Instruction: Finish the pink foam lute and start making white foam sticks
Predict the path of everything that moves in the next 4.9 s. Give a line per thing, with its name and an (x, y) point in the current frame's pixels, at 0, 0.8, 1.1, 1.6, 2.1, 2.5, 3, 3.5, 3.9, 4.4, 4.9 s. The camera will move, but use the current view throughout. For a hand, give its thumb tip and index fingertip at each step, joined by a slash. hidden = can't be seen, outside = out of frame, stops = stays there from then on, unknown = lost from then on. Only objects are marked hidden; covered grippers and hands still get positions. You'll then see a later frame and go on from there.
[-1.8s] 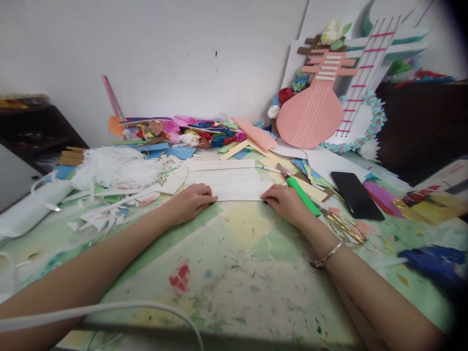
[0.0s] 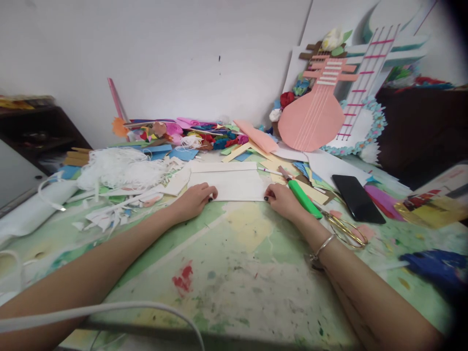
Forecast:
left hand: (208, 196)/(216, 198) (219, 200)/(228, 200) (224, 200)/(227, 202) (224, 200)/(226, 202) (215, 195)/(220, 200) (215, 195)/(217, 201) (209, 195)/(212, 200) (204, 195)/(211, 197) (206, 196)/(212, 200) (211, 196)/(212, 202) (206, 195)/(211, 196)
right hand: (271, 198)/(266, 198) (263, 199)/(256, 203) (261, 198)/(255, 202) (262, 197)/(256, 200) (265, 197)/(256, 198) (264, 196)/(257, 199) (264, 197)/(255, 201) (264, 196)/(256, 201) (265, 195)/(259, 198) stops

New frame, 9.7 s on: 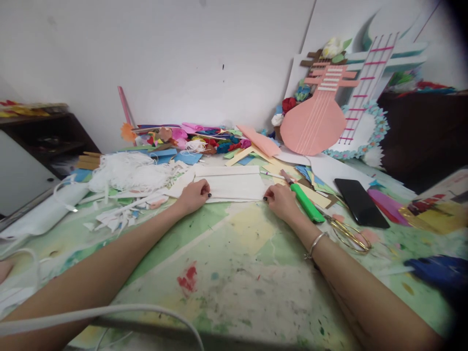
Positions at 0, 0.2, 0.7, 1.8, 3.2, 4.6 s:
left hand: (207, 195)/(208, 194) (206, 196)/(210, 194) (206, 194)/(218, 196) (216, 196)/(220, 198) (210, 193)/(217, 197) (211, 194)/(216, 196)

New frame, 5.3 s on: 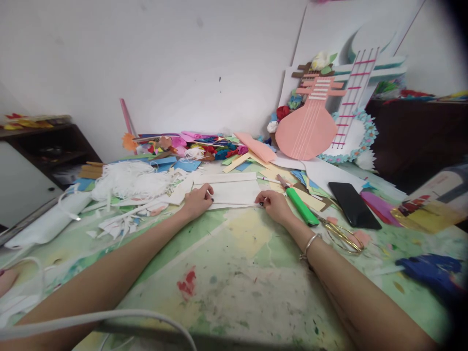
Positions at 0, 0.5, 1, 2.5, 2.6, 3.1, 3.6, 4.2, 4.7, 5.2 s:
left hand: (209, 200)/(213, 196) (213, 202)/(228, 203) (232, 202)/(229, 207) (225, 197)/(231, 201) (225, 197)/(231, 202) (226, 198)/(230, 203) (224, 197)/(228, 199) stops
right hand: (268, 203)/(256, 203) (263, 204)/(254, 207) (255, 203)/(252, 205) (257, 200)/(250, 203) (256, 200)/(249, 204) (253, 199)/(249, 202) (254, 197)/(250, 200) (255, 198)/(250, 202) (257, 199)/(249, 202) (258, 205)/(249, 206)

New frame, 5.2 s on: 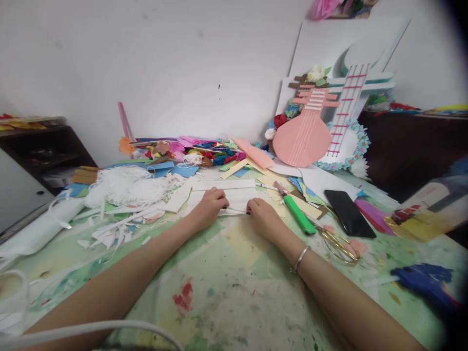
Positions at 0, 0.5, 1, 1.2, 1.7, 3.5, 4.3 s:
narrow white foam strip: (236, 210) (255, 264) (255, 267) (255, 267) (254, 268) (255, 272) (256, 273)
blue hot glue gun: (426, 284) (426, 284) (426, 284) (426, 284) (426, 284) outside (275, 219)
left hand: (223, 202)/(228, 209) (243, 230)/(244, 243) (252, 240)/(254, 248) (250, 259)/(255, 258) (250, 264)/(253, 247) stops
right hand: (256, 213)/(247, 214) (262, 265)/(257, 271) (261, 277)/(258, 281) (260, 276)/(257, 281) (260, 276)/(256, 281) (454, 314)/(458, 309) (273, 228)/(273, 240)

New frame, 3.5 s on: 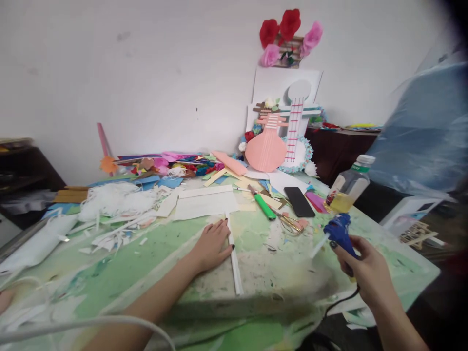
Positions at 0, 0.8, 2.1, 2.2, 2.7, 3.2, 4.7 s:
blue hot glue gun: (341, 234) (246, 210) (243, 211) stops
right hand: (332, 241)/(338, 240) (244, 217)/(245, 225) stops

